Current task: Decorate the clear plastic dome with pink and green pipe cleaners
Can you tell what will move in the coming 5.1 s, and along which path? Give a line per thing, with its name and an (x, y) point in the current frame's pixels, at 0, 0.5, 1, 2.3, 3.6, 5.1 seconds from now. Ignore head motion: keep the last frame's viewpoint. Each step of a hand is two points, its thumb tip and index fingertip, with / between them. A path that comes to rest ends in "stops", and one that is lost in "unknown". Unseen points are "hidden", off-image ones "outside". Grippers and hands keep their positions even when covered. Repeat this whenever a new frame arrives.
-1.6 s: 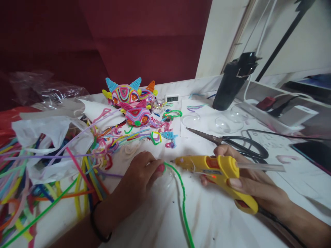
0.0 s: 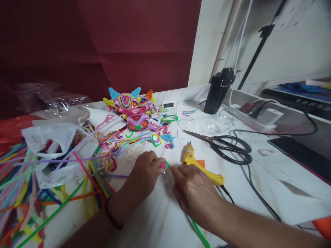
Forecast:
green pipe cleaner: (195, 226) (181, 225) (189, 224) (192, 216) (193, 217) (191, 207)
left hand: (163, 165)/(166, 166) (162, 166)/(166, 167) (162, 177)/(166, 165) (163, 170)/(162, 159) (165, 173)/(168, 166) (164, 174)/(166, 169)

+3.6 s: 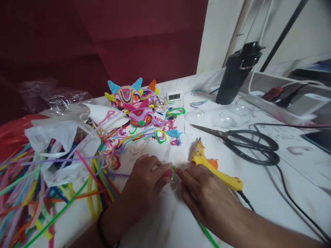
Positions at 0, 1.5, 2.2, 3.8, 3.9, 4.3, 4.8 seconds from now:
yellow hot glue gun: (209, 168) (209, 168) (209, 168) (224, 169) (223, 170) (219, 174) (221, 178)
green pipe cleaner: (204, 229) (201, 214) (208, 216) (206, 206) (205, 206) (204, 205) (207, 206)
left hand: (170, 175)/(173, 167) (169, 175)/(171, 170) (169, 176)/(171, 170) (169, 177)/(171, 172) (169, 177)/(171, 172) (169, 176)/(170, 173) (170, 176)/(171, 170)

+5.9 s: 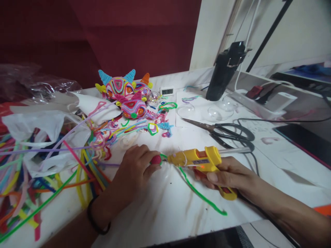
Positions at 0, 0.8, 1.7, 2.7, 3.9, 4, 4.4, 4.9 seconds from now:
right hand: (204, 175)/(203, 183) (200, 169)/(204, 178) (203, 173)/(211, 184) (203, 176)/(203, 183) (204, 180)/(208, 187) (204, 178)/(208, 186) (200, 172)/(201, 179) (208, 176)/(201, 167)

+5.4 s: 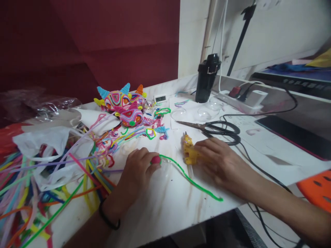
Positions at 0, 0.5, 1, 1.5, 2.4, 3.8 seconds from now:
yellow hot glue gun: (191, 152) (198, 155) stops
green pipe cleaner: (189, 180) (164, 159) (161, 159) (160, 159) (163, 159) (172, 161)
clear plastic dome with pink center: (158, 167) (156, 167) (157, 168) (156, 168) (161, 170) (165, 171)
left hand: (159, 163)/(158, 159) (160, 162)/(159, 160) (158, 161)/(159, 161) (157, 163)/(159, 165) (160, 168)/(160, 171) (162, 165)/(166, 165)
right hand: (200, 161)/(189, 153) (177, 170)/(168, 168) (170, 176)/(164, 174) (171, 179)/(162, 171) (177, 169)/(165, 166) (177, 187)/(179, 196)

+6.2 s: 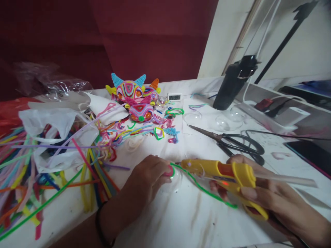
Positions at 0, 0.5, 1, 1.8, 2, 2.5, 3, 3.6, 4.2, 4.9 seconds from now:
yellow hot glue gun: (228, 178) (216, 175) (218, 176) (219, 176) (217, 174) (220, 179) (227, 189) (220, 178) (225, 177) (208, 157)
green pipe cleaner: (201, 187) (199, 186) (203, 187) (202, 186) (202, 185) (204, 187) (180, 166) (203, 186) stops
right hand: (235, 186)/(226, 173) (223, 180)/(220, 177) (228, 185)/(222, 176) (227, 181)/(224, 173) (224, 181)/(221, 175) (230, 186)/(229, 181) (237, 199)/(230, 181) (230, 184)/(226, 175) (235, 184)/(229, 175) (222, 167)/(212, 163)

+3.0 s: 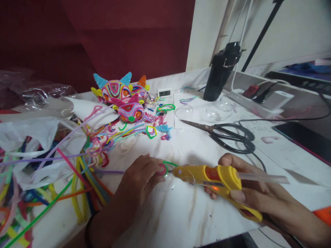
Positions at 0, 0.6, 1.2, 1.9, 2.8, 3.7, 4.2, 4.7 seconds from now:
yellow hot glue gun: (218, 181) (212, 171) (216, 169) (200, 151) (210, 158) stops
green pipe cleaner: (172, 164) (196, 181) (194, 181) (195, 183) (209, 238) (180, 234) (183, 243) (186, 227)
clear plastic dome with pink center: (165, 178) (166, 177) (165, 177) (163, 178) (163, 178) (160, 180) (162, 183) (157, 185)
left hand: (162, 174)/(164, 175) (162, 174)/(165, 174) (161, 174)/(163, 175) (162, 174)/(162, 175) (162, 174)/(165, 177) (159, 181)/(165, 178) (168, 192)/(166, 178) (155, 183)/(161, 168)
right hand: (227, 191)/(221, 173) (219, 177)/(217, 167) (224, 176)/(220, 167) (214, 160)/(204, 156) (172, 180)/(167, 184) (169, 186)/(162, 189) (169, 190)/(160, 181) (175, 185)/(163, 180)

